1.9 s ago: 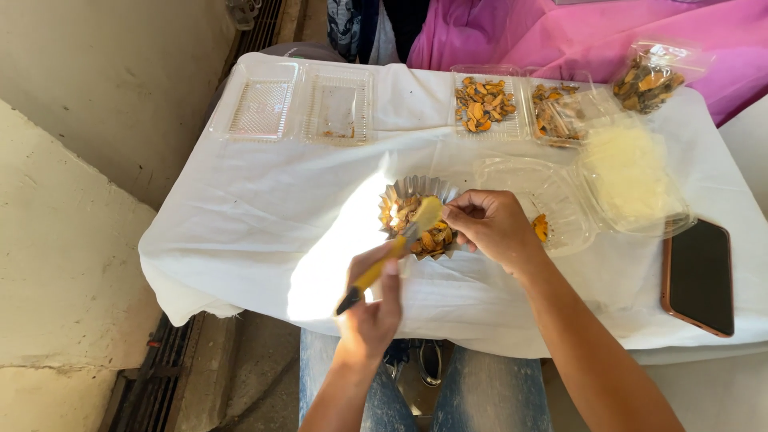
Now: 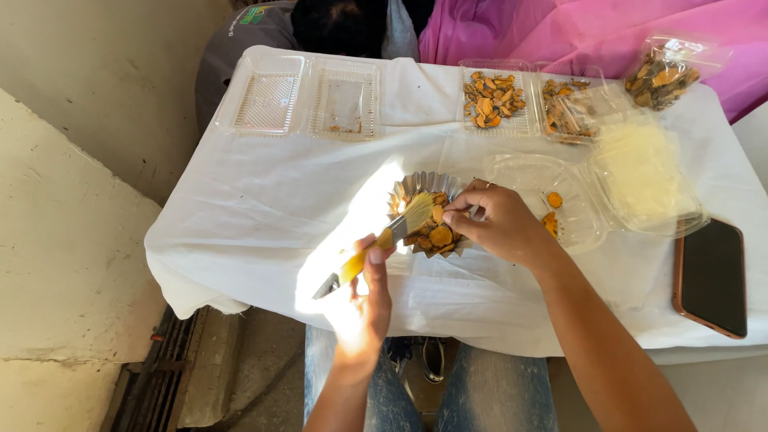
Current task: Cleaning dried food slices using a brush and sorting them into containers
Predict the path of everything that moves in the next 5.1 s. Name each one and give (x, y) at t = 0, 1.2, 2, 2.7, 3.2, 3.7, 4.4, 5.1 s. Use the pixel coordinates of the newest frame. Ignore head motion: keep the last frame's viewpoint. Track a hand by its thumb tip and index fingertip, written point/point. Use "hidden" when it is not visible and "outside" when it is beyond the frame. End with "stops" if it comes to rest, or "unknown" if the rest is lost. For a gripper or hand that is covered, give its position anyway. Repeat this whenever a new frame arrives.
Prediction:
yellow-handled brush: (376, 246) (398, 239) (379, 240) (378, 244) (341, 221) (350, 224) (384, 231) (370, 213)
small orange dried slice: (438, 214) (450, 193) (445, 197) (488, 195) hidden hidden hidden hidden
thin orange dried slice: hidden hidden hidden hidden hidden hidden (450, 208) (450, 227)
left hand: (380, 254)/(374, 241) (403, 248)/(393, 232) (378, 255)/(370, 229) (377, 249)/(376, 235) (322, 236)/(314, 245) (354, 231)/(349, 225) (388, 232)/(387, 220) (373, 202)/(376, 206)
right hand: (446, 219)/(441, 221) (457, 199)/(455, 203) (456, 207)/(456, 197) (506, 204)/(502, 200) (489, 207)/(484, 197) (466, 223)/(468, 219) (471, 212)/(469, 212) (466, 233)/(458, 242)

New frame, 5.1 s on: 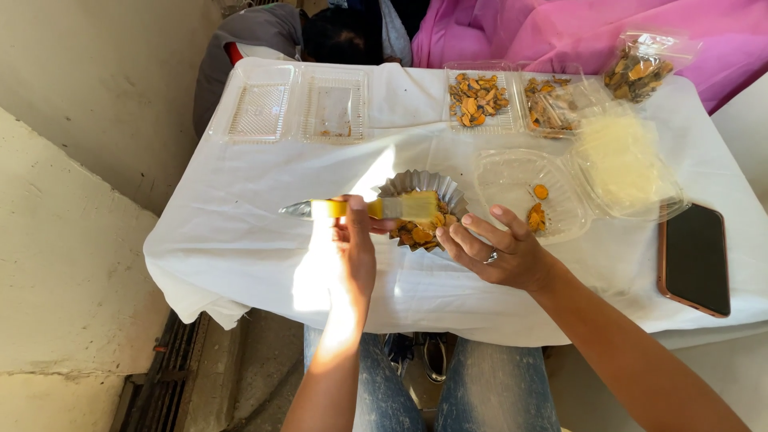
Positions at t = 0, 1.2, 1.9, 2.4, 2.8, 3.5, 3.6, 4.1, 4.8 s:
yellow-handled brush: (360, 209) (343, 219) (373, 224) (349, 217) (357, 170) (362, 201) (374, 210) (347, 224) (329, 224)
broad orange dried slice: hidden hidden (431, 208) (427, 216) (424, 224) (440, 199) (441, 199) (479, 182) (503, 194)
left hand: (362, 198)/(366, 202) (334, 213)/(334, 217) (370, 222)/(377, 216) (348, 207)/(360, 212) (357, 156)/(361, 170) (366, 194)/(371, 192) (372, 203)/(377, 197) (343, 234)/(328, 224) (311, 218)/(323, 217)
right hand: (453, 225)/(447, 235) (431, 231)/(439, 226) (436, 210)/(437, 211) (446, 202)/(444, 208) (441, 224)/(445, 230) (458, 200)/(456, 204) (456, 201)/(453, 205) (497, 188)/(497, 189) (498, 224)/(504, 210)

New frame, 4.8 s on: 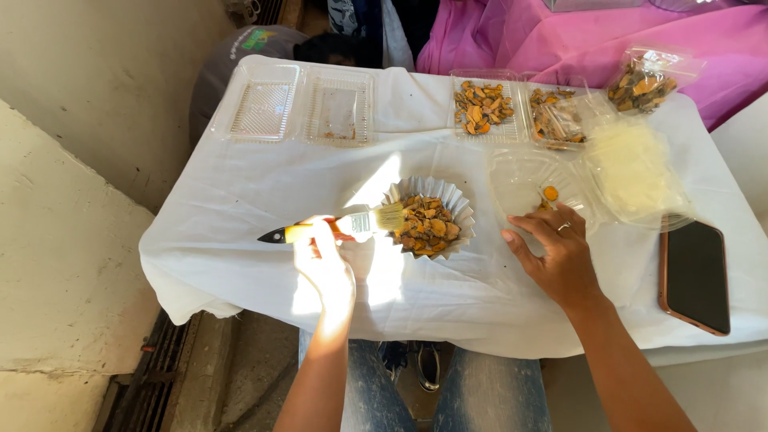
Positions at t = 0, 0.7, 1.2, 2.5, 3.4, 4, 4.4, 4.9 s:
yellow-handled brush: (334, 228) (333, 227) (350, 196) (395, 212) (406, 202) (403, 201) (384, 194) (351, 194)
broad orange dried slice: (508, 205) (529, 216) stops
oval orange dried slice: hidden hidden hidden (434, 162) (441, 153) (439, 155) (436, 158) (458, 152)
left hand: (316, 222)/(327, 221) (313, 223)/(323, 219) (342, 198)/(348, 192) (398, 221)/(391, 210) (410, 210)/(402, 200) (409, 203)/(402, 197) (388, 198)/(380, 187) (345, 207)/(349, 207)
right hand: (504, 235)/(510, 221) (444, 233)/(458, 226) (432, 218)/(435, 206) (442, 174)/(437, 161) (451, 164)/(442, 152) (447, 167)/(440, 156) (423, 186)/(444, 140) (455, 179)/(466, 133)

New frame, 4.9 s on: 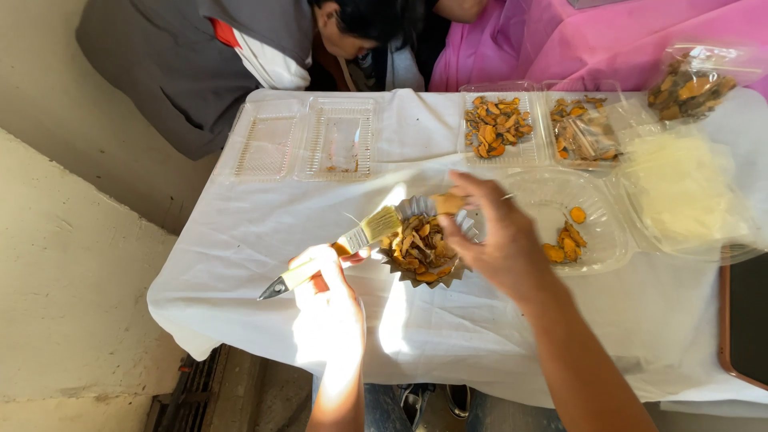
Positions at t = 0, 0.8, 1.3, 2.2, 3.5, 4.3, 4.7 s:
yellow-handled brush: (335, 251) (328, 249) (339, 262) (329, 238) (322, 251) (319, 254) (348, 264)
oval orange dried slice: (448, 203) (561, 256) (561, 256) (561, 256) hidden hidden hidden
left hand: (327, 266)/(333, 264) (315, 244)/(321, 241) (334, 265)/(352, 269) (318, 236)/(323, 235) (311, 248)/(313, 243) (310, 251)/(315, 254) (347, 239)/(353, 246)
right hand: (451, 226)/(457, 178) (421, 242)/(425, 238) (415, 228)/(415, 228) (414, 236)/(412, 234) (408, 248)/(416, 248) (427, 237)/(422, 242) (429, 233)/(424, 235)

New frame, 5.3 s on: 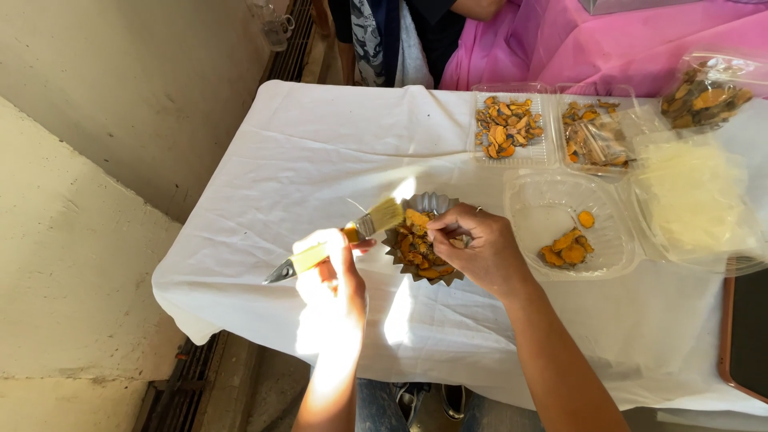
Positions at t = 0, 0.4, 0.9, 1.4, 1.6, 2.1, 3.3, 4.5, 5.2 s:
yellow-handled brush: (337, 241) (352, 252) (379, 254) (370, 250) (372, 250) (330, 246) (374, 259) (368, 258) (362, 250)
oblong orange dried slice: (416, 218) (553, 219) hidden hidden hidden hidden hidden hidden hidden
small bright orange dried slice: hidden hidden hidden hidden hidden hidden (440, 218) (446, 235) (546, 216)
left hand: (344, 230)/(356, 240) (348, 251)/(361, 259) (372, 255)/(377, 249) (363, 246)/(375, 246) (372, 249)/(381, 250) (315, 248)/(326, 247) (375, 270)/(374, 257) (360, 263)/(363, 247) (357, 251)/(356, 248)
right hand: (432, 237)/(431, 226) (553, 235)/(551, 226) (467, 114)/(466, 130) (411, 51)/(409, 68) (403, 71)/(410, 80) (438, 228)/(443, 225) (446, 229)/(444, 229) (453, 250)/(453, 245) (542, 228)/(549, 229)

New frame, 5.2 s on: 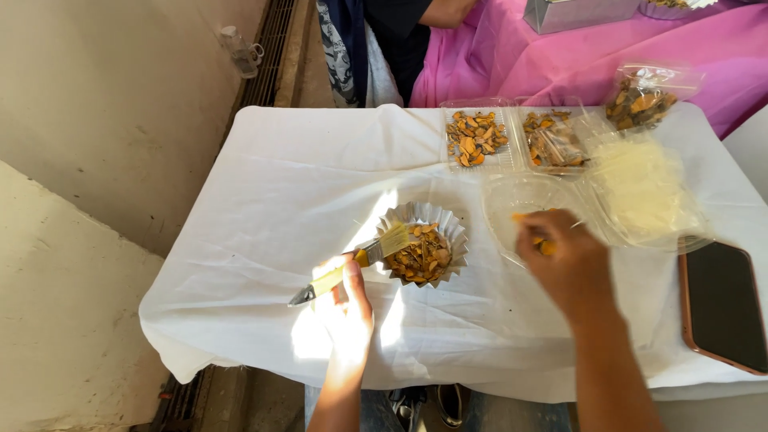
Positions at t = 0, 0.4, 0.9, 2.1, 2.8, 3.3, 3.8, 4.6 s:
yellow-handled brush: (353, 263) (341, 259) (341, 260) (360, 273) (374, 253) (378, 257) (338, 254) (324, 259)
brownish dried slice: hidden hidden hidden (430, 232) (440, 243) (440, 243) (514, 236) (514, 236)
left hand: (348, 264)/(347, 262) (343, 254)/(336, 253) (341, 259)/(335, 255) (360, 279)/(355, 264) (366, 247)/(372, 247) (376, 251)/(380, 251) (330, 254)/(335, 261) (307, 252)/(311, 248)
right hand: (516, 229)/(522, 228) (455, 233)/(457, 231) (438, 250)/(442, 250) (439, 239)/(436, 230) (451, 252)/(443, 255) (450, 250)/(443, 254) (541, 225)/(533, 208) (418, 254)/(414, 253)

